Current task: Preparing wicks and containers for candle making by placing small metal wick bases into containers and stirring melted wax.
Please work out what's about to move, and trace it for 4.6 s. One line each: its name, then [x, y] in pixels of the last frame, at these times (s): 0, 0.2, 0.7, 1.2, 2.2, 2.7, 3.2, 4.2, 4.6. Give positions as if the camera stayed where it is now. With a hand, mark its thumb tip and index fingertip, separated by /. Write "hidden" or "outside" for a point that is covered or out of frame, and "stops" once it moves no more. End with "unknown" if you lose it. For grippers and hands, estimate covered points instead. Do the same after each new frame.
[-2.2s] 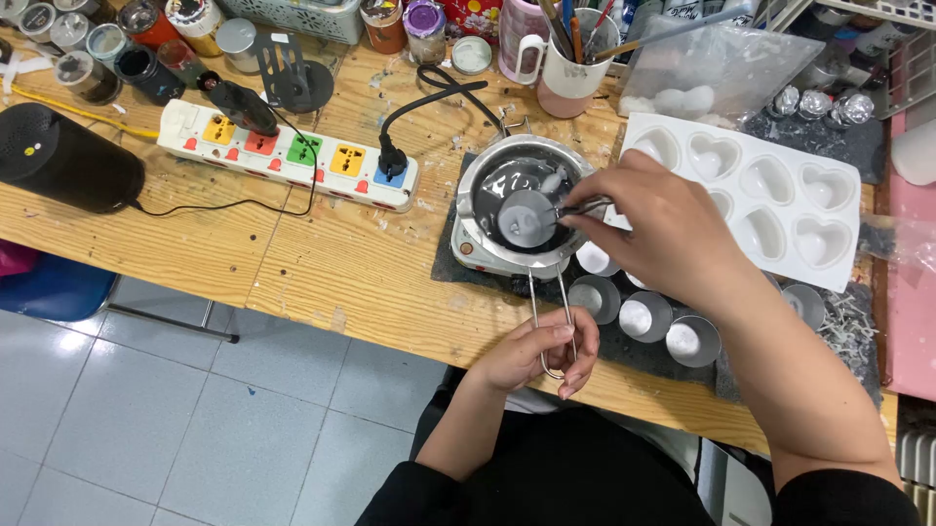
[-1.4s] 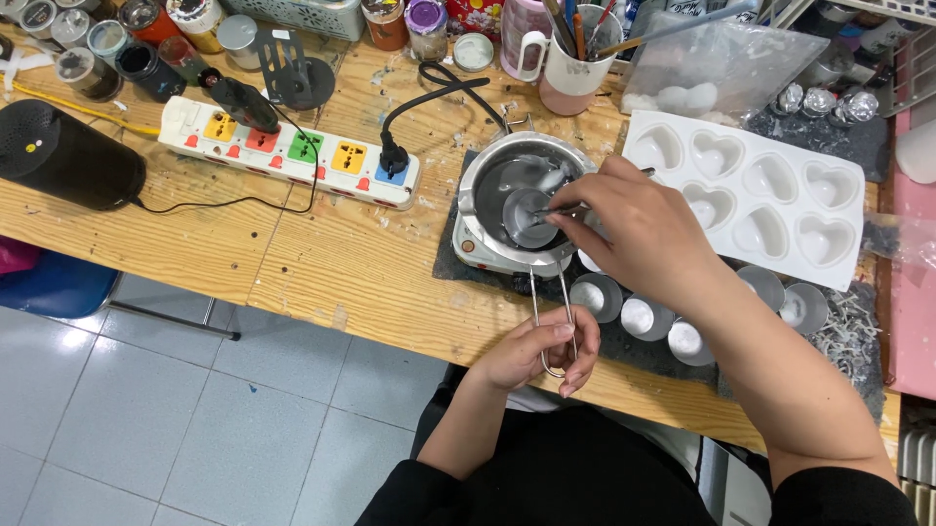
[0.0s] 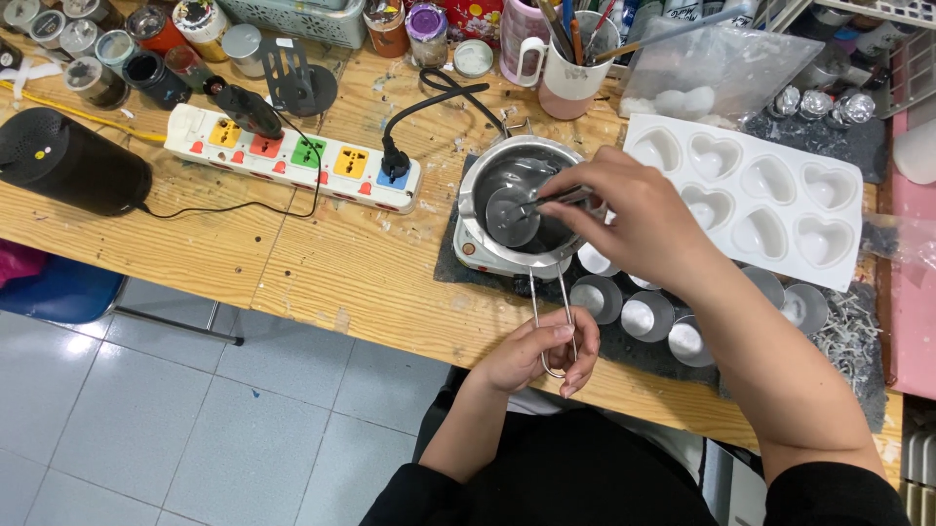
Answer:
metal tweezers: [560, 197] [587, 185] [641, 212] [623, 202] [612, 206] [612, 207] [613, 199] [608, 218] [627, 214]
left hand: [565, 326]/[585, 347] [568, 326]/[587, 349] [570, 326]/[587, 348] [572, 326]/[590, 346] [573, 327]/[592, 346] [576, 329]/[593, 346] [575, 328]/[593, 346] [591, 315]/[594, 343] [597, 316]/[604, 343]
right hand: [549, 217]/[547, 194] [586, 199]/[591, 177] [643, 223]/[645, 201] [618, 211]/[621, 195] [627, 217]/[621, 204] [615, 216]/[621, 202] [614, 207]/[622, 194] [606, 235]/[596, 215] [634, 223]/[627, 205]

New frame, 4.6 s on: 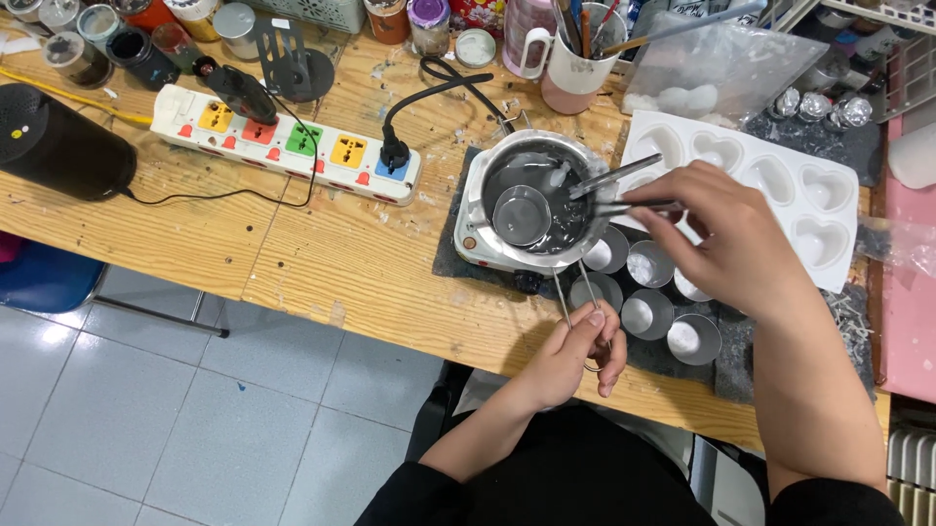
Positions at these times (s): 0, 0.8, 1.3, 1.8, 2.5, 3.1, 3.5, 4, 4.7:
steel melting pot with wire handle: [538, 197] [538, 200] [537, 199] [539, 200] [539, 199] [541, 199] [546, 193] [558, 191] [559, 195]
metal tweezers: [635, 207] [626, 214] [634, 216] [636, 215] [644, 215] [744, 245] [903, 306] outside [873, 413]
left hand: [598, 310]/[605, 338] [602, 312]/[609, 338] [599, 311]/[608, 338] [600, 311]/[609, 340] [598, 311]/[608, 338] [589, 313]/[598, 339] [573, 308]/[580, 332] [562, 303]/[568, 326] [577, 300]/[576, 326]
right hand: [642, 217]/[635, 198] [625, 225]/[622, 212] [629, 224]/[622, 210] [634, 220]/[630, 205] [647, 222]/[642, 207] [778, 257]/[775, 236] outside outside [885, 403]/[913, 401]

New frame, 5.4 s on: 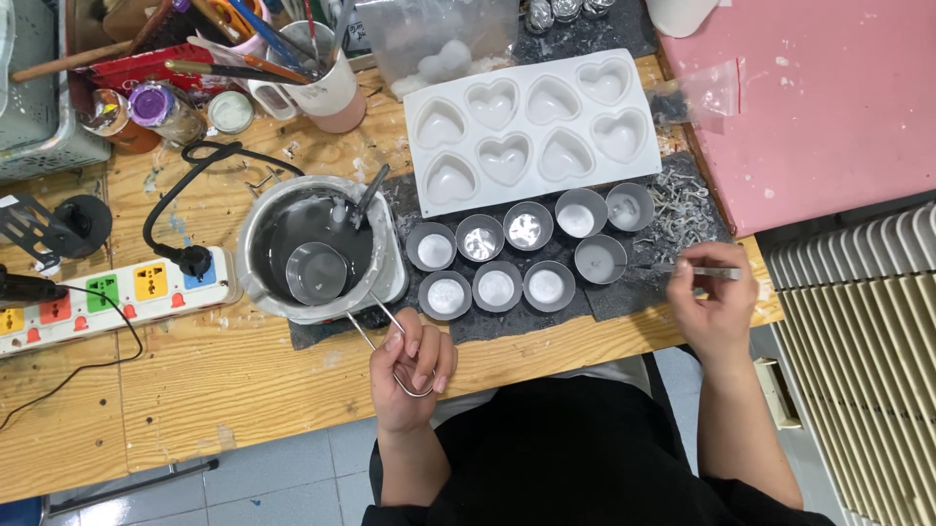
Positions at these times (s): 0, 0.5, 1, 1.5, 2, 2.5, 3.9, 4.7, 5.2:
metal tweezers: [682, 270] [636, 227] [590, 226] [582, 226] [572, 225] [561, 224] stops
metal spoon: [369, 194] [369, 194] [369, 194] [391, 199] [361, 222] [347, 253] [373, 192] [351, 230] [337, 221]
left hand: [392, 332]/[408, 353] [388, 336]/[407, 355] [390, 337]/[409, 356] [400, 334]/[421, 353] [408, 331]/[427, 348] [406, 330]/[425, 347] [403, 327]/[422, 346] [399, 327]/[420, 346] [386, 329]/[406, 352]
right hand: [677, 262]/[694, 252] [636, 236]/[651, 232] [592, 236]/[609, 230] [424, 214]/[411, 186] [386, 219]/[370, 218] [371, 258]/[350, 256] [396, 172]/[390, 173] [383, 252]/[352, 247] [391, 242]/[345, 242]

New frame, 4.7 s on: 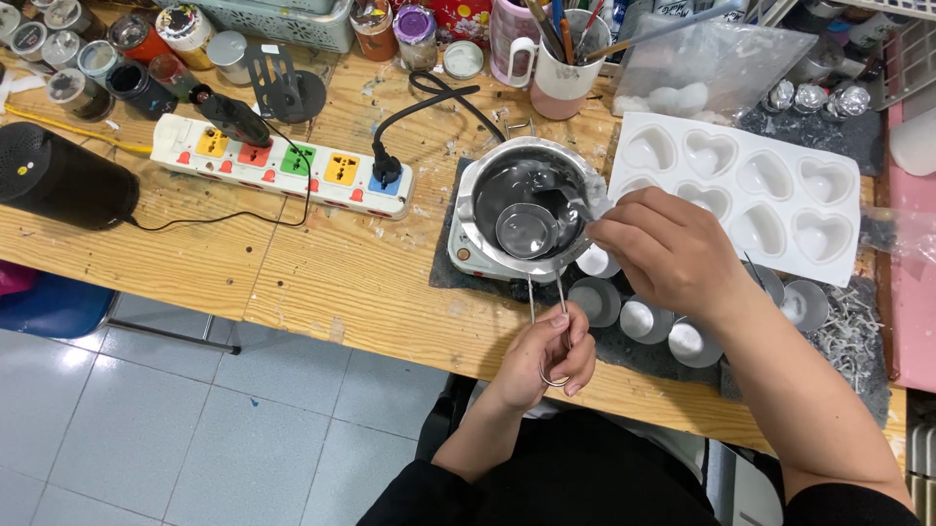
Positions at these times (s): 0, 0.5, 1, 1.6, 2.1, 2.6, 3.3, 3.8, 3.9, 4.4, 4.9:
metal spoon: [576, 209] [563, 195] [571, 194] [583, 209] [605, 229] [597, 226] [572, 230] [606, 203] [601, 202] stops
small round tealight cup: [526, 231] [526, 231] [512, 214] [526, 188] [530, 192] [530, 192] [533, 223] [524, 221] [525, 224] [537, 216] [535, 207]
left hand: [559, 314]/[570, 340] [549, 309]/[558, 339] [547, 307]/[556, 337] [551, 310]/[561, 339] [546, 315]/[567, 333] [564, 315]/[581, 331] [567, 316]/[585, 335] [570, 318]/[586, 338] [570, 318]/[587, 337] [565, 319]/[580, 333] [571, 315]/[589, 330]
right hand: [605, 243]/[595, 226] [614, 238]/[579, 218] [621, 235]/[598, 219] [618, 223]/[613, 214] [628, 277]/[629, 216] [614, 253]/[604, 217] [612, 272]/[611, 249] [645, 194]/[627, 194] [658, 183]/[637, 187] [633, 246]/[622, 225] [645, 227]/[635, 218]

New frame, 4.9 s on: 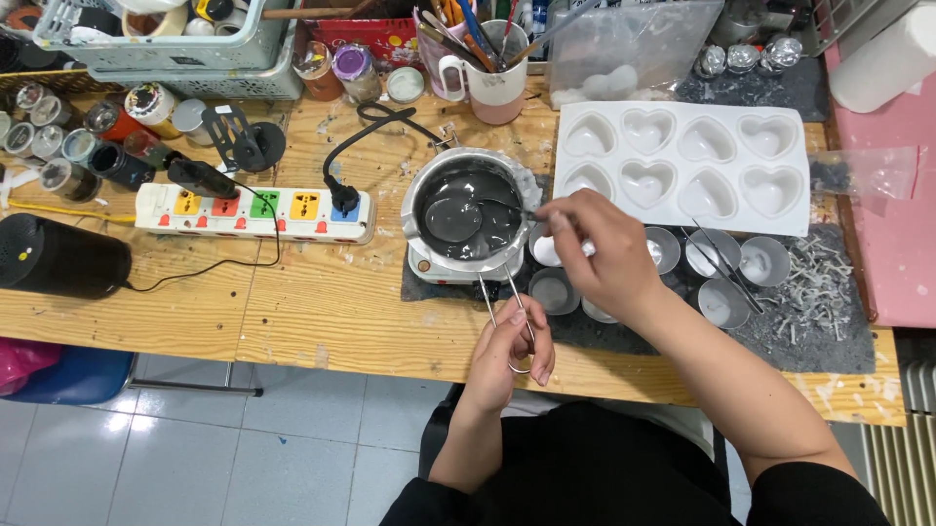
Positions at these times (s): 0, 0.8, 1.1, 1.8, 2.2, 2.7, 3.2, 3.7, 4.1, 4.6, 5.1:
metal spoon: [515, 209] [495, 219] [526, 200] [535, 175] [541, 179] [543, 178] [540, 178] [540, 166] [528, 197] [538, 200] [541, 196]
small round tealight cup: [453, 219] [467, 218] [463, 229] [469, 226] [476, 227] stops
right hand: [556, 219]/[544, 212] [531, 254]/[511, 237] [560, 185]/[549, 187] [581, 175]/[570, 176] [572, 167]/[560, 166] [610, 168]/[597, 165] [566, 170]/[556, 168] [608, 141]/[591, 148] [573, 210]/[564, 208] [573, 182]/[562, 187] [591, 159]/[577, 172]

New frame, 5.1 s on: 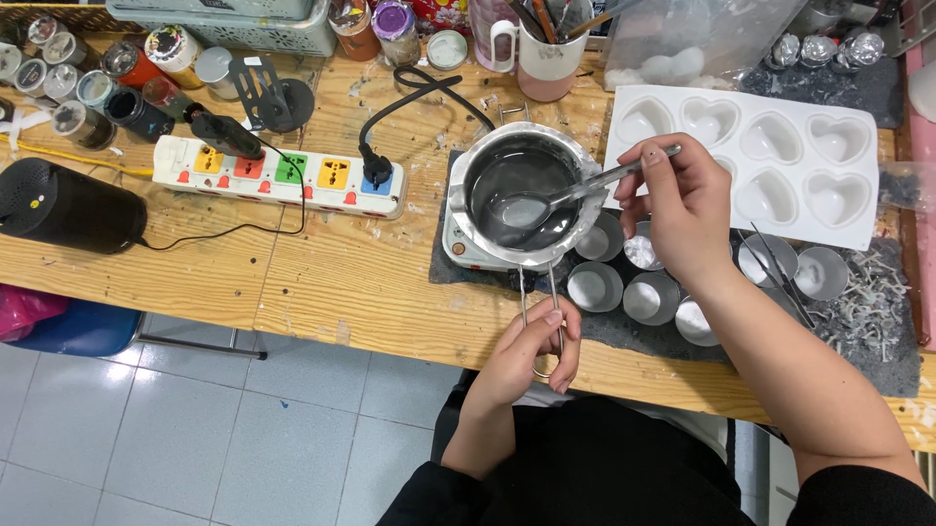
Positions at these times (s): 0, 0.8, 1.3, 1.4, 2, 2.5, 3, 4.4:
metal spoon: [588, 186] [554, 250] [567, 214] [575, 198] [588, 186] [594, 190] [577, 207] [609, 174]
right hand: [650, 150]/[631, 163] [601, 301]/[577, 289] [608, 258]/[585, 246] [613, 247]/[595, 234] [631, 176]/[615, 176] [658, 197]/[641, 196] [646, 233]/[644, 234] [688, 148]/[668, 154]

